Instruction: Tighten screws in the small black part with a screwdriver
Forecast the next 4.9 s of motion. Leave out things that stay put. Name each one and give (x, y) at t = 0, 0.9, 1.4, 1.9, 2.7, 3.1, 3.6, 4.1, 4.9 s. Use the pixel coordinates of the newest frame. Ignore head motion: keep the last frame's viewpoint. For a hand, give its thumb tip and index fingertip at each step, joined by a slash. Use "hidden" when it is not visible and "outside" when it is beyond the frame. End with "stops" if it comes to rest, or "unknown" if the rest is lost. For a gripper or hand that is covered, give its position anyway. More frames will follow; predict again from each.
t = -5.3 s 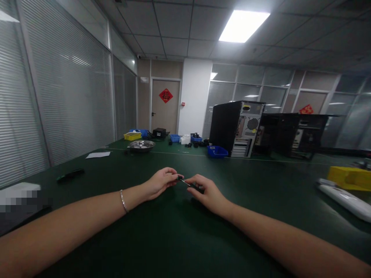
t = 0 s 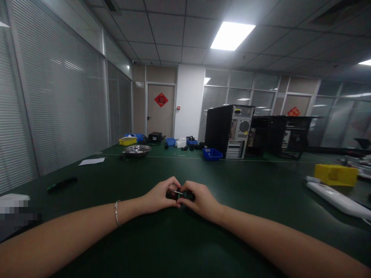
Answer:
small screwdriver with black and green handle: (187, 195) (188, 192) (187, 192) (187, 192) (188, 190) stops
small black plastic part: (174, 194) (174, 182) (120, 157) hidden hidden hidden hidden hidden hidden
small black plastic part: hidden hidden hidden (132, 159) (172, 187) (173, 187) (173, 188) (172, 188) (170, 183)
left hand: (181, 208)/(182, 191) (175, 179)/(179, 178) (120, 155)/(123, 154) (134, 157)/(136, 158) (174, 190)/(179, 187) (174, 191)/(179, 186) (174, 191)/(178, 187) (173, 192)/(178, 188) (172, 186)/(173, 178)
right hand: (181, 203)/(183, 196) (181, 199)/(178, 185) (182, 198)/(180, 193) (181, 198)/(180, 193) (184, 191)/(179, 187) stops

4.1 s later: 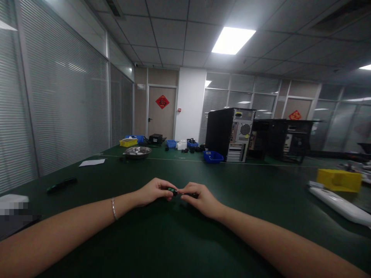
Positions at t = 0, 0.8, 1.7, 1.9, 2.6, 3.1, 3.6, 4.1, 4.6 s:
small black plastic part: (173, 192) (171, 186) (173, 183) (173, 184) (173, 189) stops
left hand: (173, 195)/(179, 191) (172, 189)/(173, 181) (173, 185)/(178, 181) (173, 186)/(178, 181) (176, 191)/(180, 188) stops
right hand: (184, 198)/(177, 192) (184, 196)/(178, 190) (187, 190)/(184, 181) (186, 193)/(182, 185) (185, 199)/(177, 192) (185, 199)/(177, 192) stops

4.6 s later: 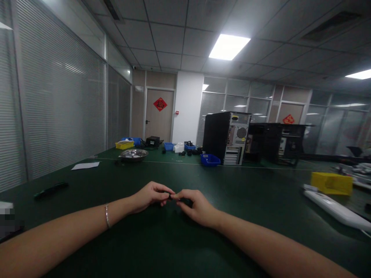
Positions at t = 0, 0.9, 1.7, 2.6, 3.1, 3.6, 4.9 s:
left hand: (169, 196)/(175, 195) (168, 198)/(175, 195) (170, 196)/(175, 189) (170, 197)/(175, 192) (170, 197)/(175, 191) (169, 199)/(173, 199) (164, 210)/(171, 197)
right hand: (180, 206)/(171, 199) (180, 206)/(171, 199) (180, 205)/(171, 197) (181, 206)/(171, 200) (180, 206)/(171, 200) (182, 200)/(176, 191) (178, 214)/(175, 206)

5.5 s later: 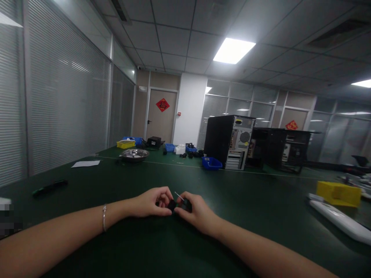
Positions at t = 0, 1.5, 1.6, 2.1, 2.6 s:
small black plastic part: (172, 205) (174, 202) (174, 200) (174, 198) (174, 197)
left hand: (170, 215)/(174, 202) (175, 215)/(174, 199) (175, 214)/(174, 198) (176, 208)/(178, 193) (176, 203)/(179, 194)
right hand: (178, 212)/(178, 205) (179, 207)/(175, 199) stops

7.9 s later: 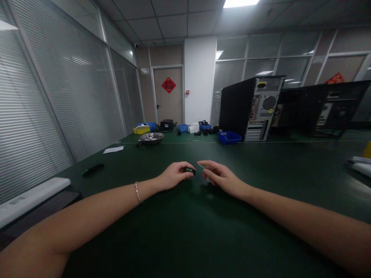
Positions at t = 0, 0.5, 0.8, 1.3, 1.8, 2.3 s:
left hand: (194, 175)/(197, 170) (194, 174)/(196, 168) (194, 175)/(197, 169) (194, 175)/(198, 171) (193, 171)/(196, 166) (193, 172)/(196, 161)
right hand: (205, 171)/(198, 164) (204, 177)/(196, 170) (205, 177)/(198, 174) (204, 176)/(199, 175) (204, 173)/(200, 173) (204, 174)/(200, 172)

